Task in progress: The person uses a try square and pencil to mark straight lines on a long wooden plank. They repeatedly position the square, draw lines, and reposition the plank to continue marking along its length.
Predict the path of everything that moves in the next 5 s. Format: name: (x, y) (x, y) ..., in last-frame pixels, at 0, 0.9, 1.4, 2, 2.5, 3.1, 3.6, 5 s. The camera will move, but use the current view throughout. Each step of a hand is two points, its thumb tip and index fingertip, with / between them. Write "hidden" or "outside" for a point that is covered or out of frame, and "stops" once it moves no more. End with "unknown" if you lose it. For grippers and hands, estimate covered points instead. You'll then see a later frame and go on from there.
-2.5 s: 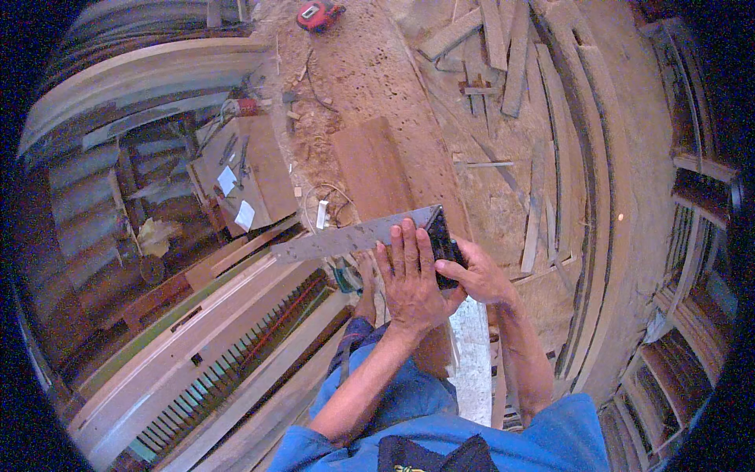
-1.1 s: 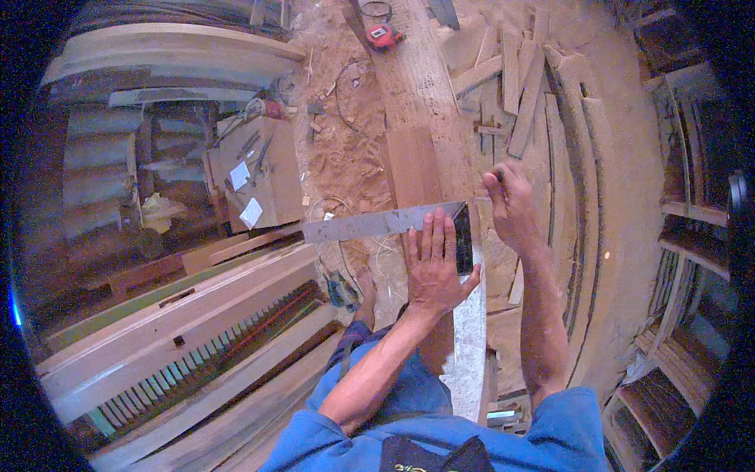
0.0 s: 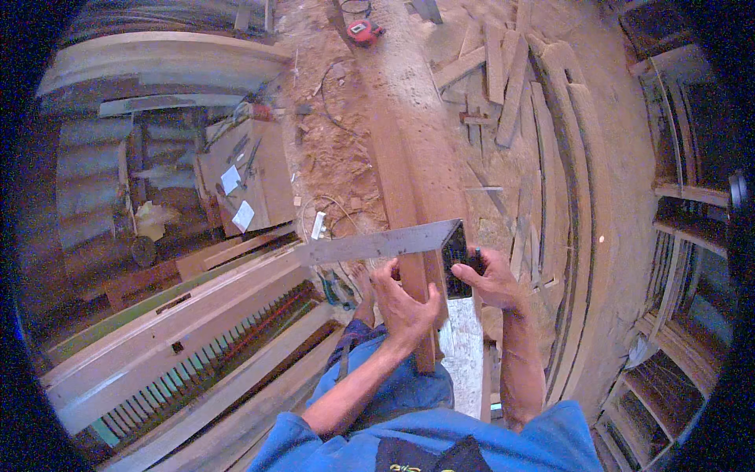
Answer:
steel try square with black handle: (395, 242) (375, 235) (373, 230) (366, 231) (369, 228) (563, 229) (537, 352) (479, 314)
black pencil: (477, 260) (446, 251) (446, 245) (405, 198) (474, 194) hidden hidden hidden
reddish-brown wooden plank: (409, 230) (404, 226) (404, 214) (401, 205) (404, 205) (412, 242) (413, 246) (433, 267)
left hand: (434, 284)/(393, 260) (449, 282)/(402, 233) (448, 276)/(402, 227) (447, 274)/(404, 227) (449, 272)/(404, 226) (409, 316)/(443, 301) (414, 302)/(439, 296) (412, 297)/(453, 325)
right hand: (452, 268)/(450, 259) (426, 257)/(416, 248) (429, 253)/(419, 243) (406, 200)/(416, 198) (444, 189)/(450, 193) (566, 299)/(559, 292) (485, 393)/(486, 386) (441, 302)/(444, 294)

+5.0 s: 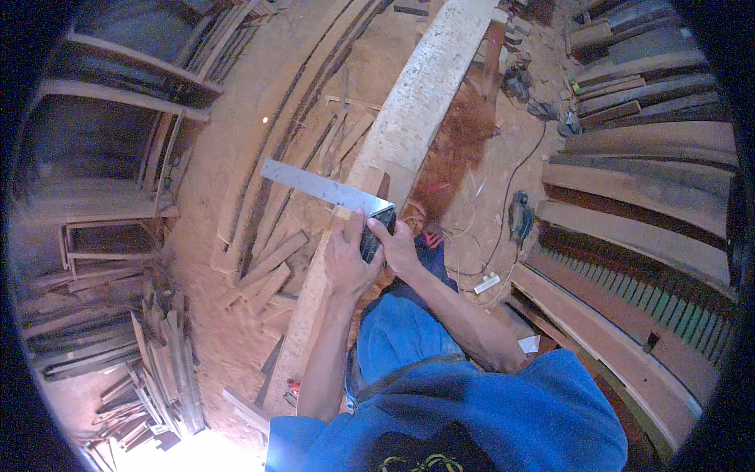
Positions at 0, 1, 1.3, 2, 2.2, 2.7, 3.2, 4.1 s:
steel try square with black handle: (340, 195) (339, 195) (336, 192) (343, 187) (358, 161) (407, 86) (374, 100) (382, 204)
black pencil: hidden hidden (420, 195) (415, 170) (421, 158) (438, 128) (453, 100) (444, 211)
reddish-brown wooden plank: (344, 265) (344, 265) (337, 283) (318, 310) (319, 328) (295, 350) (268, 423) (254, 395)
left hand: (381, 248)/(358, 208) (383, 247)/(358, 208) (384, 245)/(362, 208) (395, 241)/(371, 208) (396, 243)/(360, 208) (332, 337)/(323, 342) (293, 405)/(281, 417) (357, 316)/(316, 307)
right hand: (369, 221)/(368, 219) (385, 218)/(381, 223) (426, 180)/(419, 188) (404, 173)/(410, 173) (415, 184)/(416, 169) (463, 129)/(457, 106) (428, 112)/(429, 106) (426, 219)/(434, 217)

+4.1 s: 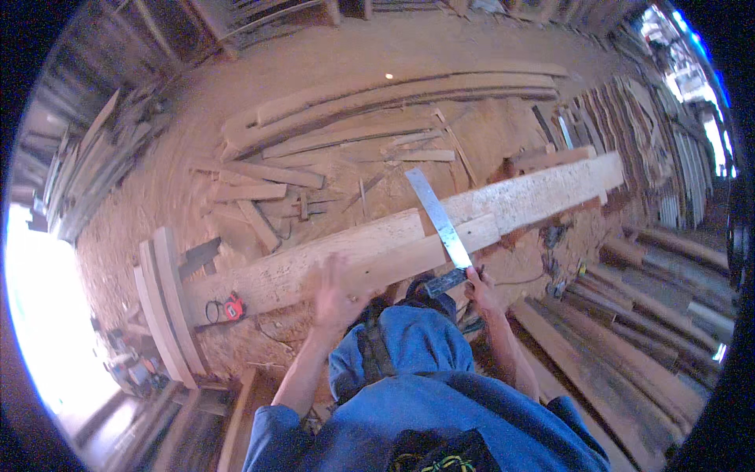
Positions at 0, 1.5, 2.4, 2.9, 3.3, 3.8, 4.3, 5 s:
steel try square with black handle: (446, 230) (461, 215) (465, 213) (469, 213) (468, 201) (469, 211) (444, 224) (452, 217)
black pencil: (481, 274) hidden hidden (496, 282) (509, 221) (500, 270) (448, 279) hidden
left hand: (363, 292)/(338, 256) (445, 264)/(466, 225) (450, 262)/(471, 220) (454, 264)/(471, 222) (457, 266)/(472, 224) (458, 266)/(469, 223) (436, 278)/(452, 234) (440, 267)/(458, 229)
right hand: (467, 268)/(469, 271) (456, 252)/(451, 249) (458, 247)/(453, 240) (506, 274)/(492, 270) (510, 218)/(505, 219) (494, 255)/(493, 255) (442, 266)/(438, 263) (449, 254)/(444, 246)

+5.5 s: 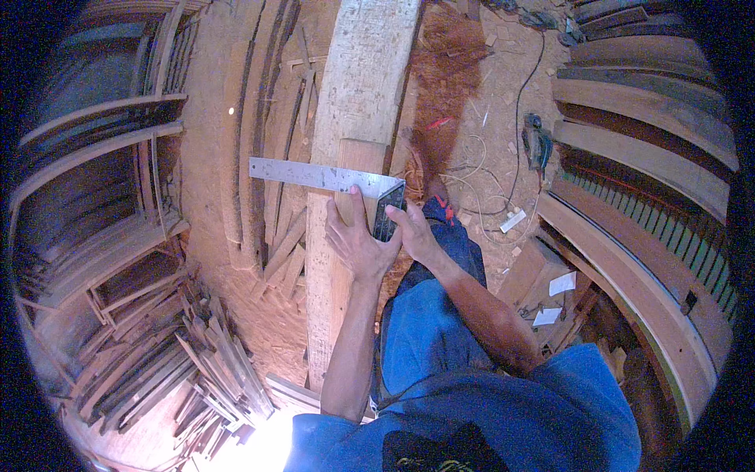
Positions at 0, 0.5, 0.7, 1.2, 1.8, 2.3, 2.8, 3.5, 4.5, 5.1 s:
steel try square with black handle: (341, 179) (341, 179) (343, 178) (341, 173) (339, 167) (349, 187) (408, 378) (479, 343) (355, 299) (325, 254)
black pencil: hidden hidden hidden (439, 174) (408, 155) (427, 108) (342, 167) hidden (335, 212) (275, 205)
light wooden plank with dark knot: (352, 254) (352, 254) (352, 254) (352, 254) (352, 254) (352, 254) (345, 292) (329, 234) (338, 254) (319, 241)
left hand: (397, 222)/(353, 186) (398, 223)/(354, 186) (398, 221)/(356, 186) (407, 218)/(361, 183) (412, 217)/(365, 180) (404, 227)/(372, 210) (441, 366)/(446, 360) (503, 331)/(506, 324) (391, 302)/(393, 290) (356, 255)/(362, 240)
right hand: (386, 209)/(377, 202) (387, 208)/(380, 199) (387, 207)/(381, 199) (446, 153)/(438, 165) (402, 155)/(407, 149) (398, 98)/(417, 109) (392, 217)/(342, 230) (297, 186)/(341, 205) (378, 208)/(336, 227) (255, 223)/(273, 201)

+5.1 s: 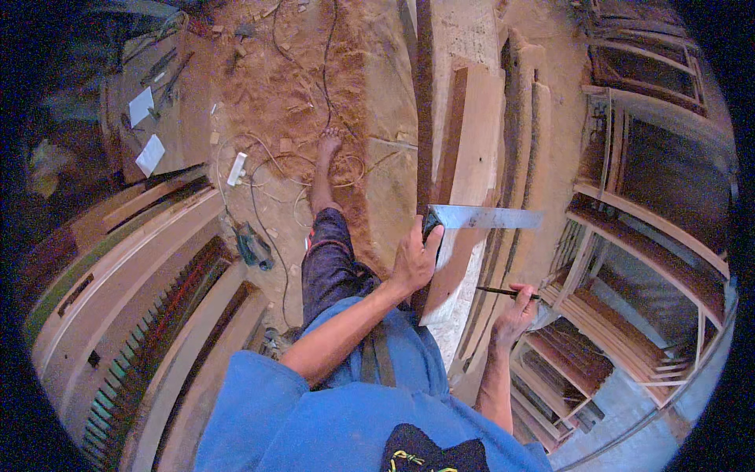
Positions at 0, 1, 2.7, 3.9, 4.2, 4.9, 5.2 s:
steel try square with black handle: (472, 217) (478, 189) (473, 194) (484, 169) (484, 166) (481, 169) (477, 168)
black pencil: (508, 293) (525, 260) (513, 177) (542, 192) (542, 190) (530, 164) (497, 149)
left hand: (440, 226)/(429, 222) (449, 196)/(422, 185) (446, 201)/(425, 203) (450, 175)/(425, 175) (452, 170)/(428, 173) (451, 173)/(428, 174) (449, 173)/(419, 174)
right hand: (528, 287)/(510, 288) (553, 276)/(537, 266) (525, 162)/(521, 170) (568, 185)/(555, 190) (569, 184)/(556, 187) (556, 153)/(543, 158) (520, 137)/(510, 146)

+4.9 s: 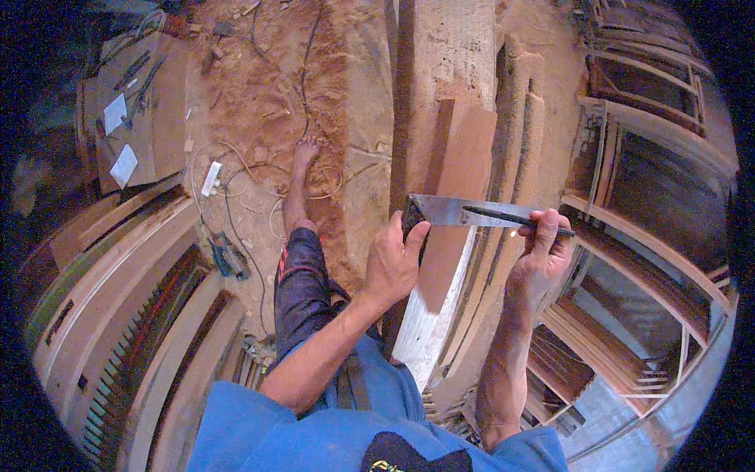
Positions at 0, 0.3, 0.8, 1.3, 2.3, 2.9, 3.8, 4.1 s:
steel try square with black handle: (462, 212) (457, 211) (444, 197) (255, 170) (212, 224) (199, 269) (214, 262) (223, 238)
black pencil: (519, 219) (482, 198) (482, 282) (449, 290) (453, 316) (460, 334) (430, 311) (457, 323)
light wooden plank with dark knot: (454, 198) (454, 198) (454, 198) (433, 248) (423, 221) (423, 221) (437, 233) (443, 257)
left hand: (426, 220)/(403, 213) (424, 220)/(393, 213) (384, 216)/(378, 208) (206, 233)/(217, 228) (187, 247)/(191, 243) (200, 266)/(189, 270) (216, 259)/(207, 257) (217, 246)/(210, 249)
right hand: (552, 211)/(535, 213) (511, 187)/(498, 193) (468, 266)/(478, 262) (421, 297)/(447, 267) (459, 310)/(448, 300) (463, 324)/(454, 317) (422, 313)/(441, 293) (441, 317)/(441, 296)

